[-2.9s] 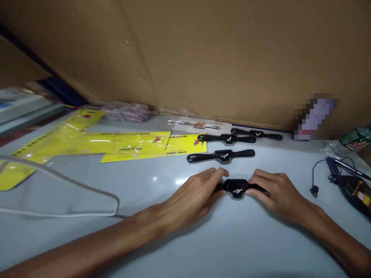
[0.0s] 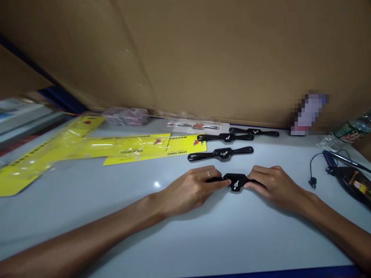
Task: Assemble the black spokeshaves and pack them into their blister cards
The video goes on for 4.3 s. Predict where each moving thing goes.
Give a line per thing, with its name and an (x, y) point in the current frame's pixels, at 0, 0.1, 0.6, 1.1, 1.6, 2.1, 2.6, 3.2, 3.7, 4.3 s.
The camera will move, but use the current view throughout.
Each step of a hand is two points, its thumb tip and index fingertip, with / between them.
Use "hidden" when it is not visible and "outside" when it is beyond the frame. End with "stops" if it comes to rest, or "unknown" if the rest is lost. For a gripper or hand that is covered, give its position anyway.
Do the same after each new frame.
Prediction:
black spokeshave: (235, 181) (236, 181) (235, 181) (236, 181) (234, 180) (231, 181) (232, 188) (230, 188) (234, 190) (234, 185)
left hand: (216, 183)/(232, 182) (214, 182)/(231, 183) (208, 182)/(231, 183) (207, 184)/(234, 183) (211, 186)/(233, 183) (213, 184)/(230, 182) (228, 192)/(216, 192) (228, 192)/(217, 195) (229, 193)/(215, 195) (226, 190)/(215, 190)
right hand: (245, 183)/(249, 185) (245, 183)/(250, 186) (244, 182)/(249, 186) (246, 184)/(247, 181) (237, 189)/(243, 186) (233, 187)/(241, 191) (233, 194)/(242, 199) (241, 192)/(241, 200) (242, 185)/(251, 190) (248, 183)/(249, 183)

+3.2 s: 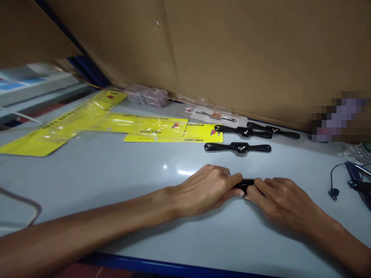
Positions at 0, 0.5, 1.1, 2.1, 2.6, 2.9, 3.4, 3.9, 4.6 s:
black spokeshave: (246, 185) (251, 188) (250, 182) hidden (280, 153) (282, 154) (286, 156) (284, 153) (242, 188)
clear plastic blister shell: (148, 126) (148, 126) (148, 126) (148, 126) (175, 122) (177, 121) (229, 163) (257, 189) (246, 190)
left hand: (246, 189)/(231, 190) (247, 190)/(230, 189) (243, 186)/(230, 184) (158, 132)/(171, 109) (158, 125)/(159, 114) (156, 125)/(155, 113) (191, 183)/(193, 185) (227, 199)/(235, 193) (217, 195)/(216, 193)
right hand: (258, 191)/(255, 199) (263, 184)/(269, 191) (265, 183)/(265, 183) unknown

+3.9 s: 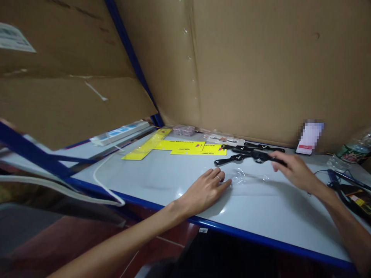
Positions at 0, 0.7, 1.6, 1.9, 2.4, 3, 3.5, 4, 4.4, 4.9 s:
black spokeshave: (259, 156) (233, 178) (233, 178) (232, 177) (235, 174) (238, 172) (235, 184) (238, 176) (246, 163) (259, 149)
clear plastic blister shell: (242, 178) (233, 176) (233, 177) (233, 178) (235, 175) (238, 173) (234, 190) (235, 183) (234, 177) (237, 174)
left hand: (223, 185)/(230, 184) (217, 180)/(217, 180) (217, 181)/(221, 175) (215, 180)/(219, 179) (225, 166)/(218, 171) (222, 169)/(221, 173) (213, 184)/(216, 190) (214, 183)/(218, 187) (217, 187)/(218, 158) (212, 178)/(215, 156)
right hand: (272, 162)/(267, 162) (250, 180)/(240, 176) (255, 177)/(250, 178) (247, 188)/(246, 180) (253, 176)/(253, 171) (261, 175)/(259, 177) (250, 193)/(251, 185) (256, 177)/(255, 184) (262, 166)/(257, 164) (266, 156)/(268, 169)

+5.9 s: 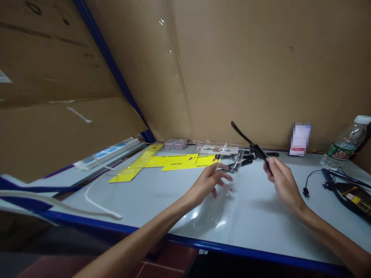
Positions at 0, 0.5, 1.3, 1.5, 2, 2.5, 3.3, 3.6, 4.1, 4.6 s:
black spokeshave: (257, 151) (247, 159) (244, 168) (242, 166) (245, 165) (245, 169) (243, 173) (236, 167) (245, 171) (254, 152)
clear plastic blister shell: (219, 185) (244, 173) (241, 171) (240, 170) (241, 174) (242, 168) (241, 174) (234, 168) (239, 170) (227, 173)
left hand: (226, 173)/(227, 169) (235, 158)/(236, 151) unknown
right hand: (267, 157)/(265, 171) (257, 167)/(259, 181) (244, 183)/(248, 183) (247, 184)/(250, 179) (251, 177)/(253, 168) (248, 186)/(254, 189) (252, 180)/(251, 185) (247, 186)/(250, 186) (245, 187)/(256, 195) (262, 164)/(264, 172)

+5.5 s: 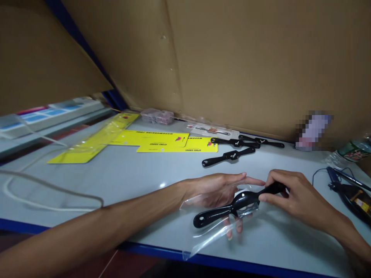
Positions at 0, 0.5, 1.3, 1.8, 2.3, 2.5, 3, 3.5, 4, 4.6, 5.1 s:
black spokeshave: (245, 202) (240, 195) (244, 203) (246, 200) (232, 184) (199, 122) (135, 106) (103, 100) (133, 112) (192, 211) (190, 216)
clear plastic blister shell: (235, 212) (234, 202) (238, 208) (242, 206) (227, 189) (196, 128) (134, 109) (100, 100) (131, 115) (185, 216) (182, 222)
yellow and white backing card: (151, 139) (151, 139) (151, 139) (151, 139) (151, 139) (151, 139) (151, 139) (152, 138) (230, 123) (323, 190) (319, 212)
left hand: (253, 173)/(270, 188) (248, 185)/(261, 176) (248, 209)/(254, 197) (246, 215)/(253, 201) (229, 186)/(242, 173) (196, 124)/(209, 111) (128, 100)/(139, 92) (95, 92)/(104, 80) (129, 108)/(141, 92) (183, 217)/(207, 202) (183, 220)/(208, 207)
right hand: (258, 193)/(269, 194) (277, 170)/(275, 168) (297, 156)/(294, 153) (291, 184)/(280, 167) (309, 145)/(295, 162) (299, 150)/(295, 159) (207, 146)/(204, 147) (160, 147)/(164, 135) (238, 137)/(236, 133) (370, 217)/(351, 180) outside/(354, 197)

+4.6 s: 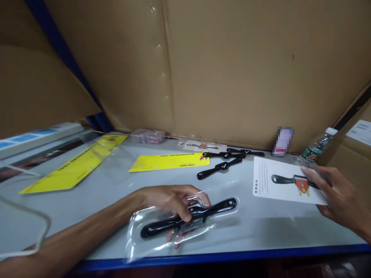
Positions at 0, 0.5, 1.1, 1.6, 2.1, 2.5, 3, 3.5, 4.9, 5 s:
black spokeshave: (194, 215) (194, 219) (193, 221) (192, 222) (193, 222) (186, 221) (192, 214) hidden (231, 201) (231, 202)
clear plastic blister shell: (188, 220) (187, 225) (186, 227) (186, 228) (186, 228) (177, 229) (183, 220) hidden (225, 209) (224, 212)
yellow and white backing card: (290, 181) (289, 198) (287, 201) (283, 197) (273, 200) (235, 203) (234, 196) (255, 165) (252, 171) (251, 172)
left hand: (187, 221)/(207, 206) (188, 222)/(207, 209) (187, 227)/(208, 212) (187, 227)/(208, 212) (188, 228)/(209, 212) (188, 229)/(215, 214) (192, 219)/(212, 205) unknown
right hand: (320, 195)/(302, 171) (332, 196)/(302, 180) (330, 190)/(300, 182) (323, 182)/(293, 179) (316, 185)/(285, 180) (274, 183)/(254, 172) (283, 173)/(276, 155) (266, 147)/(267, 147) (263, 149)/(262, 146) (263, 149)/(261, 147)

